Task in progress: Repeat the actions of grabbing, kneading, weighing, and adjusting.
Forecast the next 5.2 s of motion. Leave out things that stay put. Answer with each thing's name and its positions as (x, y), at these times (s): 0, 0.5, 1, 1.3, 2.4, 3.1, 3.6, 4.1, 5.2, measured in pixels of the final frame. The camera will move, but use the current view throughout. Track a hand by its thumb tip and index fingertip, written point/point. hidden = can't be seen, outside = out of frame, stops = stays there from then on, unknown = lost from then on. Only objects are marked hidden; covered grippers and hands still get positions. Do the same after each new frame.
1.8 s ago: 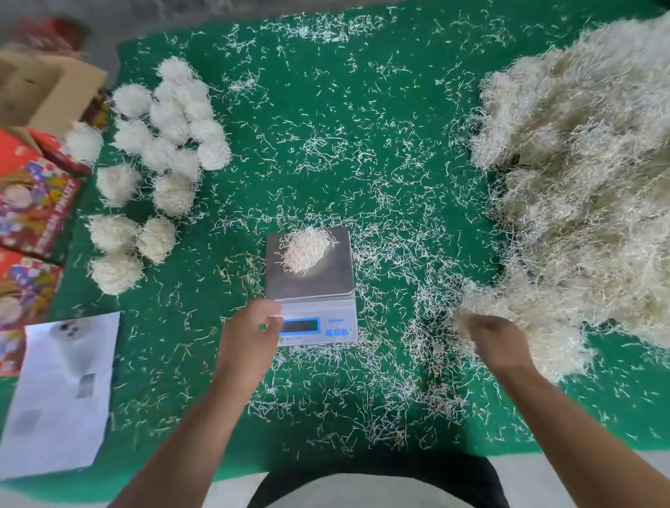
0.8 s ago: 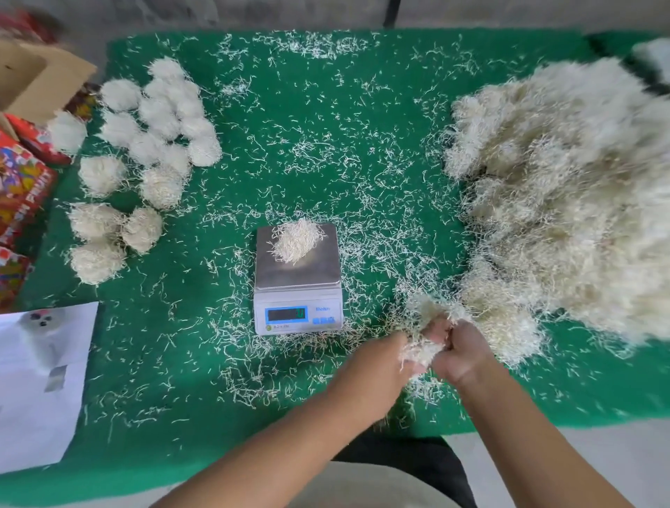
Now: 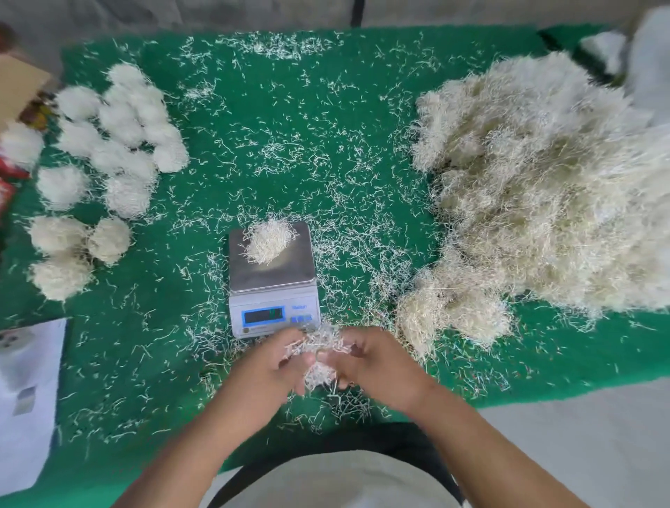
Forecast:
tuft of white shredded strands: (319, 354) (349, 339) (265, 279) (248, 225) hidden hidden hidden hidden hidden
left hand: (312, 349)/(313, 333) (297, 317)/(296, 340) (257, 279)/(257, 298) (249, 228)/(242, 223) (346, 380)/(345, 338) (259, 318)/(267, 341) (236, 300)/(248, 311) (237, 237)/(224, 222) (213, 287)/(216, 287)
right hand: (317, 354)/(320, 356) (397, 334)/(423, 354) (438, 315)/(454, 308) (419, 359)/(422, 354) (343, 359)/(335, 348) (381, 342)/(388, 353) (351, 332)/(362, 283) (357, 372)/(356, 344) (384, 368)/(380, 362)

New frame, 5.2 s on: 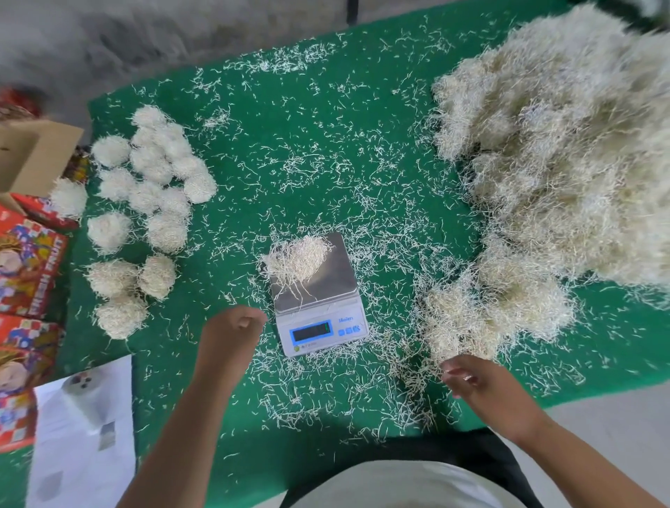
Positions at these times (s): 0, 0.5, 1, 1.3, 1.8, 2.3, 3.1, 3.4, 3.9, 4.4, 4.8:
ball of white shredded strands: (298, 260) (312, 249) (348, 265) (375, 270) (366, 283) (319, 339) (499, 349) (650, 354) (536, 396) (653, 419) (531, 406)
left hand: (262, 314)/(265, 312) (340, 260)/(313, 208) (359, 255)/(354, 275) (360, 224)/(371, 214) (365, 296)/(349, 241) (292, 266)/(327, 265) (466, 323)/(449, 266) (542, 326)/(575, 332) (470, 302)/(496, 311) (579, 375)/(551, 295) (476, 319)/(480, 308)
right hand: (445, 376)/(440, 370) (482, 437)/(475, 421) (456, 387)/(454, 386) (439, 274)/(398, 299) (371, 225)/(342, 249) (303, 304)/(292, 236) (525, 288)/(448, 304) (637, 243)/(613, 327) (573, 302)/(460, 302) (627, 276)/(632, 359) (525, 414)/(470, 318)

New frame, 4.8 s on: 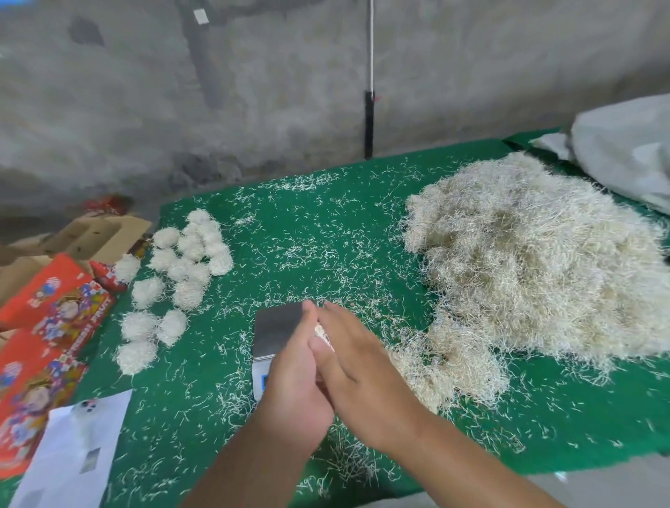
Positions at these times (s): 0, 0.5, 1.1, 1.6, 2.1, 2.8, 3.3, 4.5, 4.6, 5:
ball of white shredded strands: (322, 337) (330, 341) (338, 344) (301, 371) (286, 320) (279, 323) (279, 323) (232, 399) (237, 364) (261, 278)
left hand: (307, 298)/(338, 310) (355, 342)/(356, 288) (346, 343)/(348, 341) (305, 382)/(294, 352) (291, 332)/(279, 314) (212, 439)/(216, 431) (211, 429)/(219, 421) (234, 335)/(225, 328) stops
right hand: (316, 339)/(310, 301) (358, 301)/(311, 318) (346, 297)/(316, 326) (330, 383)/(336, 358) (414, 487)/(417, 488) (349, 415)/(342, 418) (345, 405)/(340, 408) (236, 395)/(241, 401) (234, 371)/(234, 361) (255, 279)/(259, 280)

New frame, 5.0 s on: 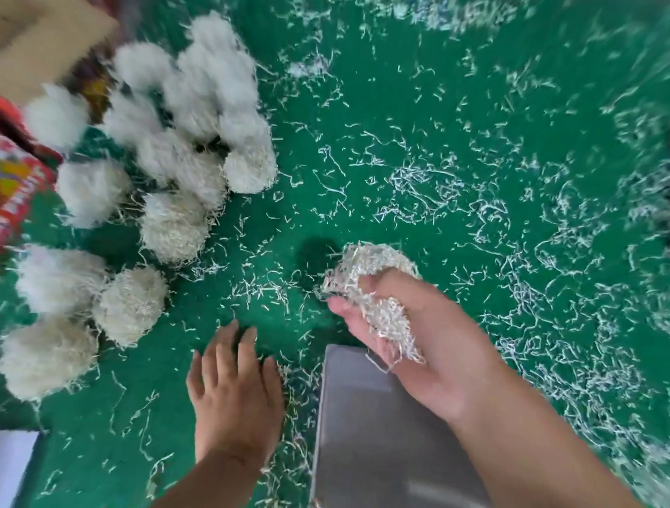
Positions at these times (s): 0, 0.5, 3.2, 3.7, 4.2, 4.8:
ball of white shredded strands: (374, 291) hidden hidden (298, 95) stops

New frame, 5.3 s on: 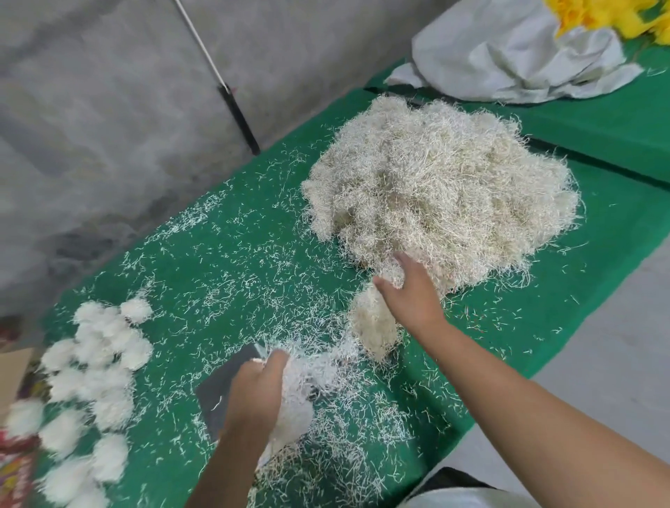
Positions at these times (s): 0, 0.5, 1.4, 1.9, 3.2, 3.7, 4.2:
ball of white shredded strands: (293, 393) (284, 333) (320, 332) (264, 353) (259, 386) (283, 423) (213, 384)
left hand: (282, 351)/(278, 374) (273, 284)/(242, 300) (290, 314)/(303, 295) (228, 319)/(265, 323) (226, 343)/(255, 353) (248, 393)/(252, 374) outside
right hand: (375, 280)/(392, 251) (382, 350)/(399, 363) (314, 255)/(295, 278) (234, 346)/(253, 293) (243, 380)/(245, 334) (268, 422)/(265, 414) (213, 391)/(213, 365)

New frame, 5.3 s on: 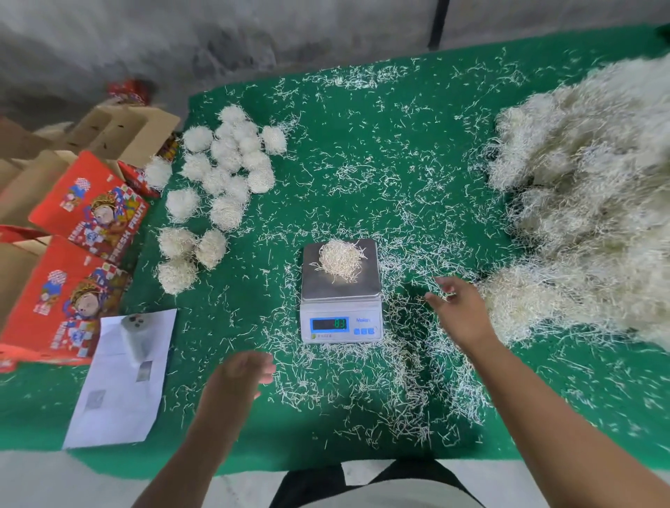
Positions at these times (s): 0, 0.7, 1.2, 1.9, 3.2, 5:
tuft of white shredded strands: hidden (484, 332) (469, 359) (466, 399) (389, 358) (354, 246)
left hand: (265, 360)/(274, 363) (305, 355)/(319, 361) (409, 376)/(399, 379) (490, 388)/(485, 396) (385, 312)/(391, 325) (226, 432)/(229, 427)
right hand: (429, 294)/(436, 278) (470, 346)/(479, 320) (471, 360)/(461, 359) (472, 359)/(439, 369) (517, 290)/(510, 282) (350, 253)/(356, 229)

